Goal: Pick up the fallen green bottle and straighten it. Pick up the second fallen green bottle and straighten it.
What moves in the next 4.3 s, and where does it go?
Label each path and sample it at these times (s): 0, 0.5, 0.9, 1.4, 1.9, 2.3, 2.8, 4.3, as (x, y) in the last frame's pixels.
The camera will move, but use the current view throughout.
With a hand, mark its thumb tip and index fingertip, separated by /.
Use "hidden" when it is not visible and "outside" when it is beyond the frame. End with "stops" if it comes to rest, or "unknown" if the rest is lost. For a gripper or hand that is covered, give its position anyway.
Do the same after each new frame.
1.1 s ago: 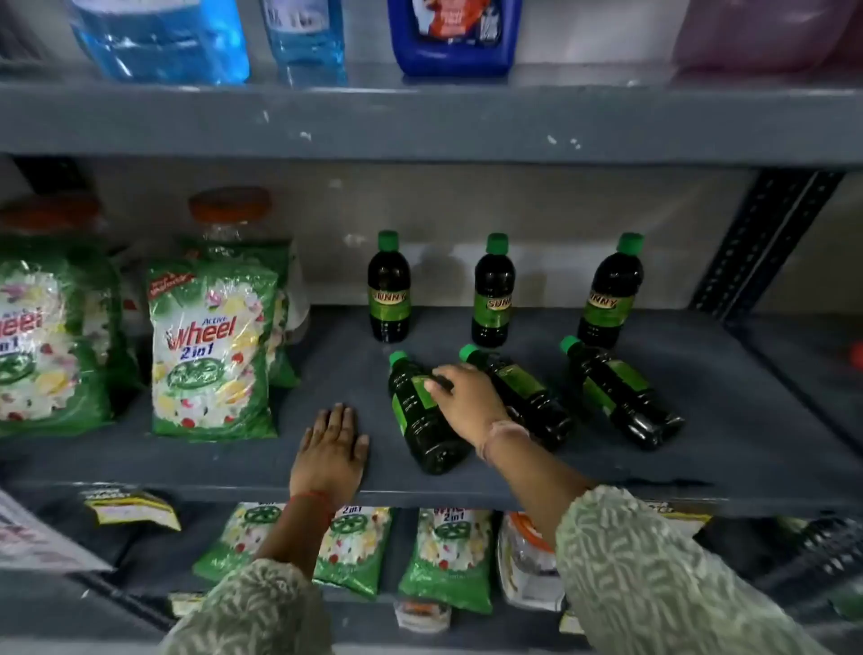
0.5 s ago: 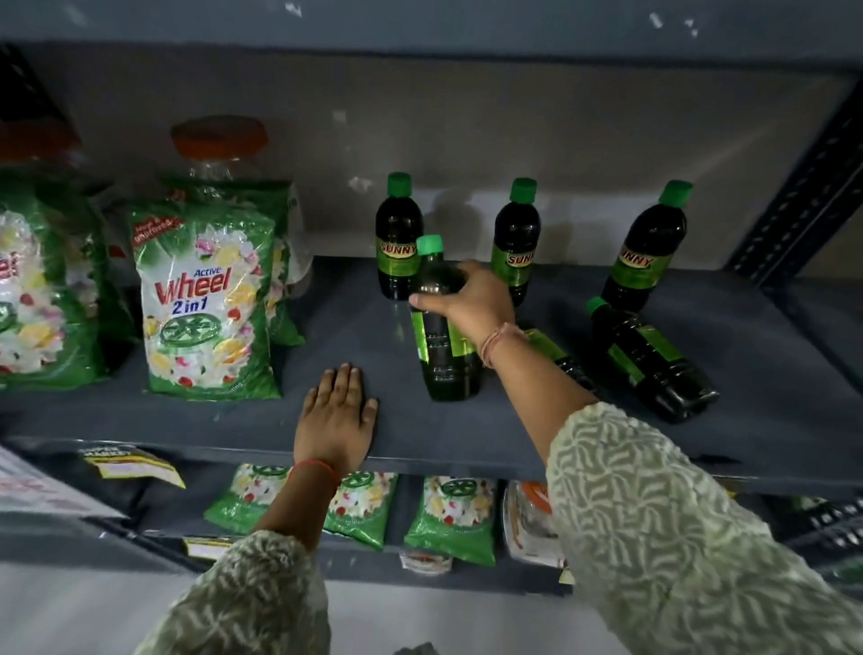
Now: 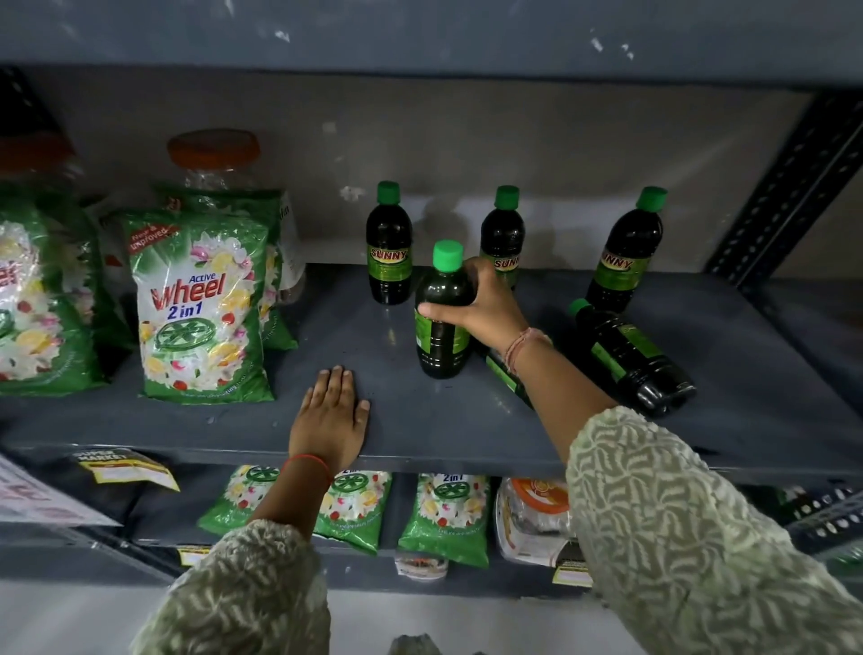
dark Sunny bottle with green cap: (444, 313) (445, 317) (447, 318) (451, 307) (460, 365) (455, 385) stops
dark Sunny bottle with green cap: (506, 373) (506, 373) (506, 373) (506, 373) (506, 373) (506, 373) (532, 337) (535, 312)
left hand: (362, 395)/(343, 363) (364, 399)/(345, 367) (364, 399)/(345, 367) (362, 389)/(343, 356) (362, 383)/(343, 350) (361, 399)/(344, 365) (380, 385)/(362, 352) (381, 390)/(363, 356)
right hand: (418, 307)/(457, 270) (413, 289)/(459, 264) (418, 307)/(461, 262) (448, 304)/(451, 261) (454, 370)/(457, 327) (473, 342)/(505, 278) (489, 323)/(526, 303) (507, 300)/(533, 264)

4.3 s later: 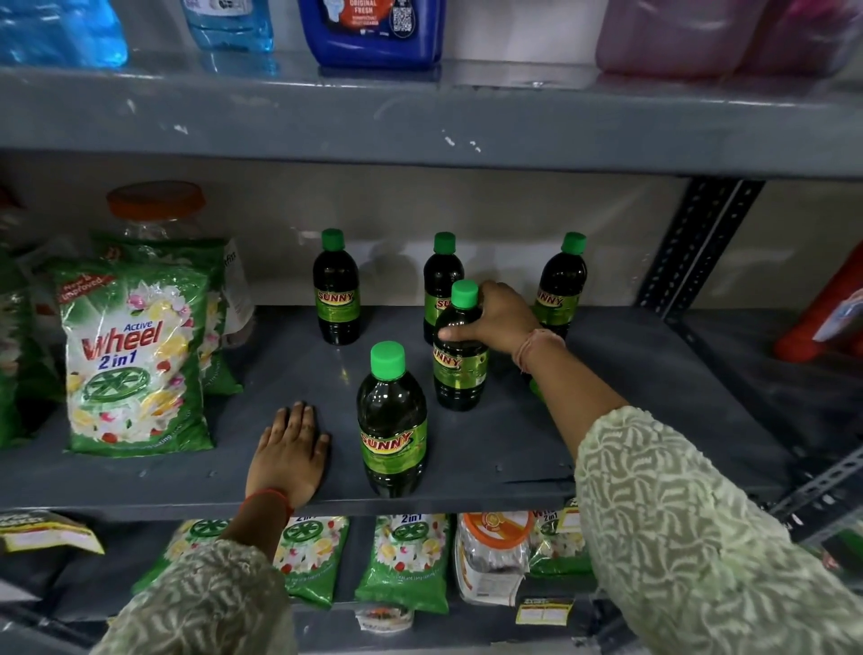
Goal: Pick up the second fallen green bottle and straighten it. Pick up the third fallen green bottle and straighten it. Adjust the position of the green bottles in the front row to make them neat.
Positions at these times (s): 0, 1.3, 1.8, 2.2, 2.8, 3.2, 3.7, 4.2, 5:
dark Sunny bottle with green cap: (460, 348) (488, 415) stops
dark Sunny bottle with green cap: (538, 386) (571, 397) (539, 339) (543, 346) (548, 343) (541, 346) (531, 353) (545, 380) (535, 415)
left hand: (324, 430)/(307, 397) (325, 434)/(309, 402) (314, 429)/(298, 398) (322, 430)/(306, 399) (329, 425)/(315, 393) (326, 425)/(312, 393) (319, 429)/(305, 397) (320, 412)/(303, 381) (496, 499)/(422, 459)
right hand: (437, 338)/(463, 305) (525, 335)/(551, 336) (515, 332)/(553, 320) (513, 323)/(572, 321) (539, 343)/(558, 306) (534, 336)/(540, 304) (547, 351)/(531, 302) (538, 400)/(536, 349) (500, 479)/(554, 428)

